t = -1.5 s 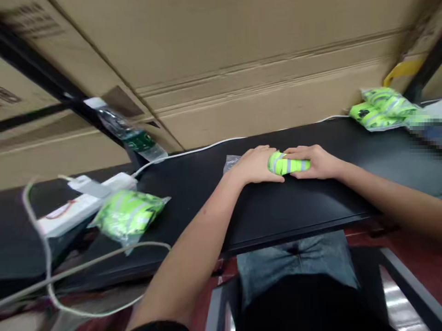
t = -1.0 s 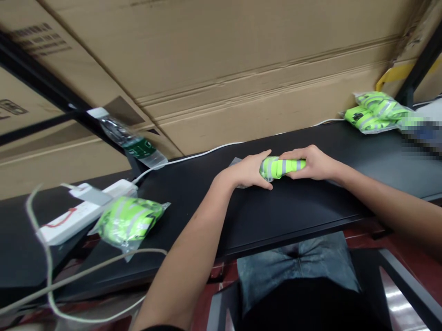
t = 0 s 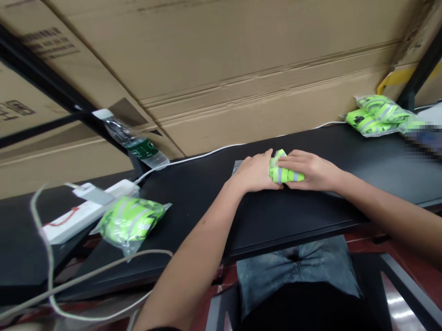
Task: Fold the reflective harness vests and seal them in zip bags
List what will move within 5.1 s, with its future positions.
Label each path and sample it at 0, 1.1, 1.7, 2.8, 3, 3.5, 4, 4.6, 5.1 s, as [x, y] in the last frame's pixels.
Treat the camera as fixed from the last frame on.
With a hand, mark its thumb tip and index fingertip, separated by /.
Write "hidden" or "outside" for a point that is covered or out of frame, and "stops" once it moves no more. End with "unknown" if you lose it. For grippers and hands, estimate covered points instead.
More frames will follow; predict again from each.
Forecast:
neon green reflective harness vest: [283, 171] [283, 178] [279, 165] [256, 166] [263, 168] [266, 170] [265, 167] [274, 159] [274, 159]
clear plastic zip bag: [240, 168] [241, 172] [241, 163] [256, 164] [262, 165] [265, 167] [265, 164] [273, 156] [273, 156]
left hand: [282, 188]/[277, 152] [280, 153]/[284, 158] [285, 183]/[282, 153] [278, 157]/[279, 141] [251, 135]/[265, 125] [259, 138]/[255, 134] [254, 132]/[250, 129] [251, 133]/[249, 135] [252, 133]/[252, 134]
right hand: [286, 181]/[276, 167] [289, 182]/[275, 173] [275, 171]/[276, 158] [272, 171]/[264, 153] [268, 124]/[266, 118] [273, 139]/[277, 142] [276, 134]/[281, 139] [284, 124]/[287, 129] [283, 126]/[289, 130]

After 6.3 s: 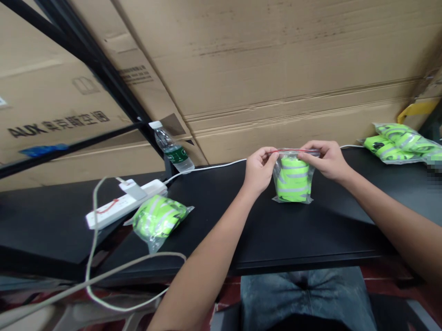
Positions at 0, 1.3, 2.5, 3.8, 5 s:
neon green reflective harness vest: [293, 179] [296, 186] [314, 178] [328, 158] [361, 154]
clear plastic zip bag: [293, 177] [296, 183] [313, 176] [326, 158] [360, 154]
neon green reflective harness vest: [159, 217] [159, 217] [159, 217] [159, 217] [273, 169]
clear plastic zip bag: [159, 221] [159, 221] [159, 221] [159, 221] [271, 168]
left hand: [280, 153]/[278, 152] [295, 160]/[291, 163] [295, 159]/[296, 156] [251, 159]/[250, 160] [287, 188]/[291, 182]
right hand: [298, 155]/[299, 156] [296, 160]/[300, 161] [304, 154]/[313, 156] [328, 158]/[324, 151] [285, 184]/[279, 165]

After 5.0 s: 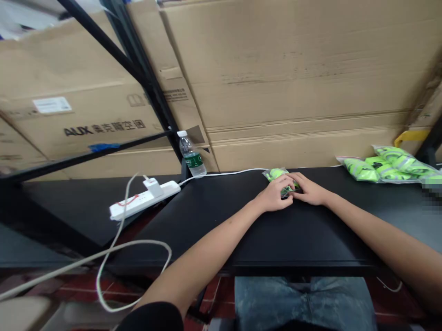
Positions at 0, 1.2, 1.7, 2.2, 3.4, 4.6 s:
neon green reflective harness vest: [279, 178] [289, 180] [285, 186] [283, 181] [287, 191] [311, 181]
clear plastic zip bag: [278, 177] [287, 179] [287, 187] [285, 181] [282, 191] [239, 179]
left hand: [291, 197]/[295, 192] [285, 186]/[285, 177] [282, 194]/[283, 180] [282, 189]/[282, 182] [285, 196]/[281, 189] [237, 185]/[229, 182]
right hand: [289, 194]/[285, 176] [301, 179]/[306, 177] [299, 178]/[299, 174] [294, 189]/[288, 174] [295, 198]/[290, 189] [315, 178]/[318, 176]

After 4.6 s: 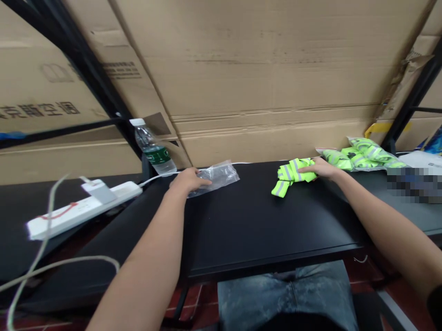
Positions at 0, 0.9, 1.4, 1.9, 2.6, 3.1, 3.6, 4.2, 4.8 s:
neon green reflective harness vest: [294, 174] [283, 180] [278, 184] [280, 181] [277, 178] [276, 180] [278, 180] [273, 177] [280, 184]
clear plastic zip bag: [215, 176] [202, 179] stops
left hand: [214, 182]/[205, 179] [273, 191]/[271, 179] [279, 191]/[277, 179] [270, 197]/[271, 196] [294, 194]/[284, 187] [289, 198]/[283, 194] [277, 197]/[269, 193] [250, 179]/[253, 173] [272, 201]/[271, 185]
right hand: [297, 171]/[300, 169] [288, 162]/[287, 164] [280, 178]/[292, 177] [288, 183]/[284, 170] [285, 179]/[284, 171] [282, 185]/[281, 174] [288, 176]/[287, 167] [295, 190]/[284, 178] [286, 197]/[282, 185]

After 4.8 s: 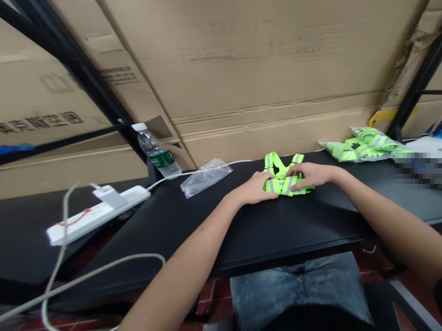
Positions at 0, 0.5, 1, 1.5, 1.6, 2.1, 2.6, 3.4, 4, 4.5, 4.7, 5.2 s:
neon green reflective harness vest: [285, 178] [282, 171] [284, 179] [291, 188] [289, 188] [289, 195] [290, 198] [285, 194] [284, 198] [280, 203] [282, 203] [286, 205]
left hand: [278, 196]/[276, 180] [271, 193]/[277, 178] [277, 198]/[278, 185] [274, 207]/[286, 199] [274, 215]/[285, 202] [269, 218]/[267, 206] [285, 227]/[285, 198] [280, 223]/[283, 207] [263, 213]/[254, 190] [219, 216]/[196, 206] [218, 223]/[197, 210] [230, 244]/[235, 229]
right hand: [291, 190]/[287, 179] [290, 181]/[285, 174] [295, 195]/[296, 189] [310, 221]/[301, 200] [310, 229]/[300, 201] [313, 212]/[304, 195] [301, 238]/[295, 198] [303, 220]/[301, 204] [313, 218]/[308, 197] [341, 198]/[347, 185] [347, 206]/[350, 194] [363, 219]/[357, 203]

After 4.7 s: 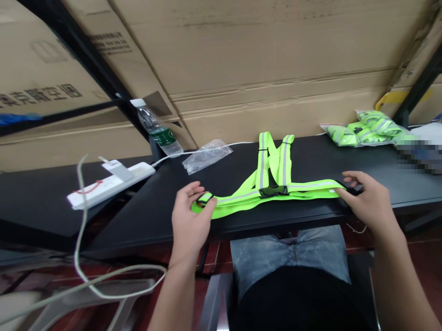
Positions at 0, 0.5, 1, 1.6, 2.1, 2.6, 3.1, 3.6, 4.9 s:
left hand: [215, 196]/[195, 184] [226, 215]/[231, 202] [287, 209]/[280, 177] [283, 207]/[287, 189] [282, 210]/[286, 193] [266, 206]/[274, 200] [280, 190]/[281, 179] [283, 183]/[281, 184] [295, 204]/[292, 183]
right hand: [337, 187]/[341, 176] [349, 198]/[346, 184] [291, 200]/[286, 192] [290, 206]/[288, 199] [295, 204]/[294, 198] [321, 195]/[317, 188] [317, 190]/[309, 179] [288, 175]/[275, 172] [276, 172]/[272, 171]

